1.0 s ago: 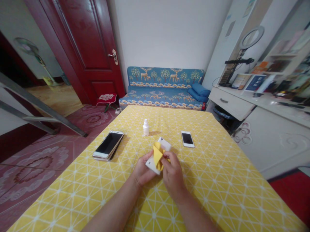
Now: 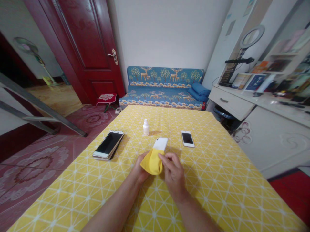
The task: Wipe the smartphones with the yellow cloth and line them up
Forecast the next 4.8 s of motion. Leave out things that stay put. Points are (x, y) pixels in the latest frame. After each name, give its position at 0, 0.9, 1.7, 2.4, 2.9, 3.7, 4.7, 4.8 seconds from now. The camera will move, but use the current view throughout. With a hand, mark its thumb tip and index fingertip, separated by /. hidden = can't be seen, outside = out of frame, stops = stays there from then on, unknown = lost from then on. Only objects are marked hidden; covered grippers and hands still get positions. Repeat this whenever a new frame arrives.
yellow cloth: (152, 162) (165, 155) (164, 167) (164, 167) (164, 168) (156, 161) (172, 150) (176, 151)
medium white smartphone: (155, 152) (154, 149) (182, 138) (201, 141) stops
large white smartphone: (108, 144) (108, 144) (108, 144) (108, 144) (108, 144) (111, 141) (150, 149) (151, 150)
right hand: (166, 163)/(158, 155) (167, 155)/(160, 166) (189, 147)/(188, 147) (205, 145)/(207, 145) (194, 147)/(194, 143) (156, 169)/(156, 160) (182, 151)/(179, 153) (186, 150)/(184, 151)

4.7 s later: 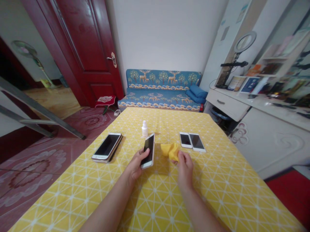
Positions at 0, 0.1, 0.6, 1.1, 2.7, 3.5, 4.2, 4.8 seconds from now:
yellow cloth: (170, 151) (174, 152) (151, 156) (155, 156) (147, 159) (171, 146) (173, 153) (153, 156)
large white smartphone: (148, 150) (150, 151) (153, 145) (159, 139) hidden (164, 161) (164, 158) (150, 149)
left hand: (151, 150)/(151, 150) (151, 151)/(153, 149) (150, 152)/(156, 151) (154, 153)/(160, 150) unknown
right hand: (180, 152)/(178, 154) (184, 151)/(182, 152) (158, 165)/(151, 162) (156, 164)/(156, 149) (158, 172)/(147, 166) (176, 155)/(172, 146) (171, 155)/(167, 159) (161, 167)/(153, 159)

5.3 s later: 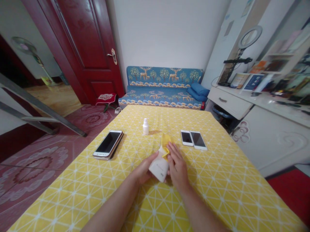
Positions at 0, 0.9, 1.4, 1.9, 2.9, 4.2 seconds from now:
yellow cloth: (167, 143) (159, 168) (159, 168) (159, 168) (153, 164) (152, 158)
large white smartphone: (160, 164) (159, 143) (181, 138) (215, 142) (212, 142) (212, 142)
white smartphone in red-brown case: (108, 143) (108, 143) (108, 143) (108, 143) (108, 143) (119, 132)
left hand: (158, 151)/(167, 158) (160, 152)/(154, 137) (162, 155)/(160, 143) (164, 155)/(164, 151) (151, 148)/(154, 144) (132, 137)/(119, 127)
right hand: (170, 156)/(166, 145) (164, 157)/(164, 152) (189, 148)/(190, 143) (223, 150)/(221, 148) (153, 169)/(152, 157) (157, 165)/(152, 161)

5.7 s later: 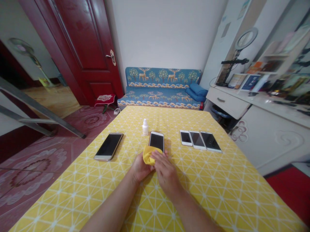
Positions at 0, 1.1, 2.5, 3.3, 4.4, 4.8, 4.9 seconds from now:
yellow cloth: (151, 155) (166, 146) (160, 149) (178, 151) (170, 146) (148, 154) (144, 159)
white smartphone in red-brown case: (156, 144) (163, 167) (157, 149) (163, 166) (162, 164) (158, 145) (154, 147)
left hand: (152, 150)/(159, 151) (161, 156)/(167, 158) (152, 148)/(155, 142) (161, 158)/(166, 154) (161, 155)/(168, 158) (151, 153)/(158, 151) (149, 154)/(155, 153)
right hand: (158, 164)/(149, 156) (171, 158)/(165, 146) (169, 162)/(163, 148) (178, 155)/(176, 145) (169, 156)/(171, 142) (154, 169)/(146, 158) (152, 172)/(142, 165)

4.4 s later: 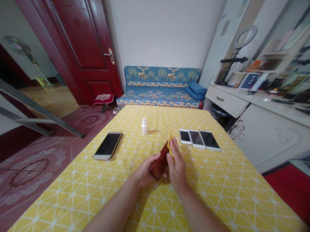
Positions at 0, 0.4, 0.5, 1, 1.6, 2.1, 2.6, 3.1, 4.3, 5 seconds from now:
yellow cloth: (170, 144) (147, 153) (143, 158) (154, 153) (155, 173) stops
white smartphone in red-brown case: (161, 162) (157, 144) (153, 146) (142, 142) (162, 148) (189, 163) (193, 163) (196, 164) stops
left hand: (161, 154)/(168, 156) (150, 152)/(157, 150) (148, 153)/(154, 152) (134, 140)/(145, 133) (157, 149)/(153, 136) (159, 150)/(159, 146) (159, 152)/(160, 148) stops
right hand: (169, 155)/(171, 141) (154, 168)/(146, 157) (151, 171)/(141, 164) (159, 162)/(153, 157) (163, 157)/(165, 148) (193, 167)/(191, 166) (199, 169)/(195, 168) (202, 159)/(205, 168) (185, 144)/(184, 145) (181, 139)/(181, 140)

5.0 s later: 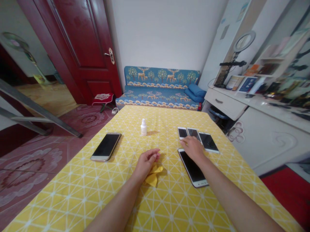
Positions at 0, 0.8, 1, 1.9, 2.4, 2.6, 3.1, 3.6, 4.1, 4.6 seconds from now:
yellow cloth: (154, 175) (154, 175) (154, 175) (154, 175) (145, 173) (145, 173) (145, 172) (153, 166) (178, 155) (151, 157)
white smartphone in red-brown case: (193, 168) (193, 168) (193, 167) (186, 155) stops
gold smartphone: (107, 146) (107, 146) (107, 146) (107, 146) (107, 146) (107, 146) (109, 142) (123, 135) (154, 155) (153, 146)
left hand: (160, 154)/(160, 150) (159, 154)/(160, 150) (159, 154)/(160, 150) (158, 154)/(159, 150) (141, 145)/(144, 141) (122, 141)/(121, 134) (115, 146)/(100, 137) (132, 139)/(123, 130) (152, 150)/(160, 150) (150, 152)/(156, 151)
right hand: (181, 141)/(180, 141) (180, 144)/(179, 137) (194, 172)/(187, 155) (184, 167)/(181, 155) (148, 179)/(144, 170) (147, 178)/(145, 169) (147, 177)/(145, 169) (159, 160)/(156, 165) (184, 155)/(178, 154) (154, 172)/(149, 159)

